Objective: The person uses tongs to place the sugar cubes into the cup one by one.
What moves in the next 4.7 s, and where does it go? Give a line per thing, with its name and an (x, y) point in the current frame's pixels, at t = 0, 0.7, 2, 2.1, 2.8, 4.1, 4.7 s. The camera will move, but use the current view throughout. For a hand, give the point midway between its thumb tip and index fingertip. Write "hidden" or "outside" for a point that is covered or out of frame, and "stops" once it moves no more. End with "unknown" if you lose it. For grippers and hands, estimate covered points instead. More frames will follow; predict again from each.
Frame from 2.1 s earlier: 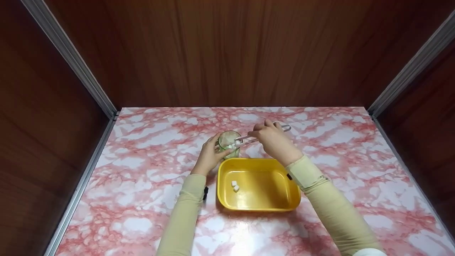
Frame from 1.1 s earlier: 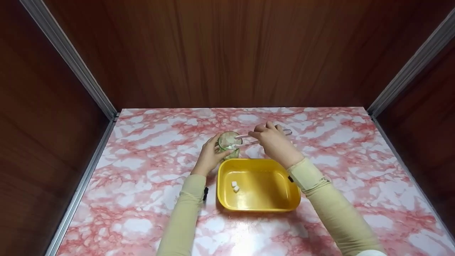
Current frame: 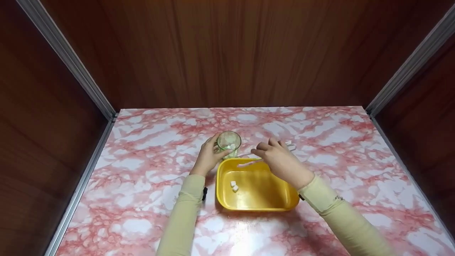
pink tongs: (256, 158) (255, 172) (249, 184) (249, 184) (250, 184) (256, 180) (262, 168)
white sugar cube: (235, 188) (235, 188) (235, 188) (235, 188) (238, 191) (244, 190) (249, 177)
right hand: (262, 152) (261, 167) (254, 179) (254, 180) (256, 181) (260, 179) (267, 166)

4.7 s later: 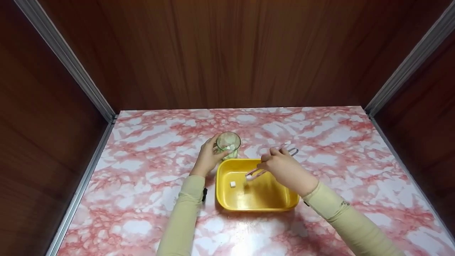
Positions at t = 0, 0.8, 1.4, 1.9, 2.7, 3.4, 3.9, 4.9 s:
pink tongs: (262, 169) (262, 154) (257, 143) (253, 138) (248, 138) (248, 137) (249, 138) (254, 157)
white sugar cube: (249, 177) (248, 162) (245, 150) (239, 144) (234, 143) hidden hidden hidden
right hand: (267, 166) (267, 152) (264, 139) (260, 134) (254, 134) (255, 134) (257, 134) (261, 150)

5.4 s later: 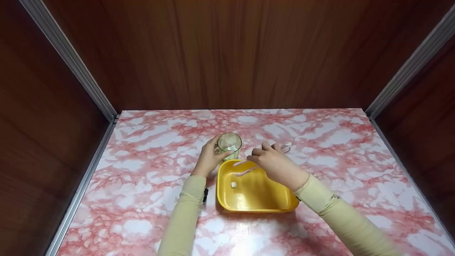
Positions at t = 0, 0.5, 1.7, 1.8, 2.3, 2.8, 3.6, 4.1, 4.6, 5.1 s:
pink tongs: (252, 164) (253, 169) (248, 179) (248, 179) (247, 177) (246, 178) (246, 179) (248, 177) (253, 167) (256, 150)
white sugar cube: (233, 185) (233, 185) (233, 185) (233, 185) (233, 185) (233, 184) (234, 186) (236, 185) (240, 173) (243, 155)
right hand: (259, 159) (258, 165) (254, 173) (254, 173) (252, 173) (253, 173) (251, 175) (253, 173) (260, 163) (263, 145)

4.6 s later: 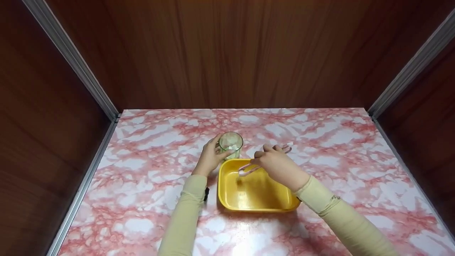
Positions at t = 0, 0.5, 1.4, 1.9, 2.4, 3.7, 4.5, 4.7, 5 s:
pink tongs: (255, 166) (257, 149) (250, 139) (249, 139) (250, 140) (282, 144) (299, 157) (300, 161) (300, 164)
white sugar cube: (241, 173) (244, 154) (236, 144) (235, 143) hidden hidden hidden hidden hidden
right hand: (261, 163) (264, 144) (257, 134) (256, 135) (257, 135) (284, 143) (306, 156) (305, 159) (302, 161)

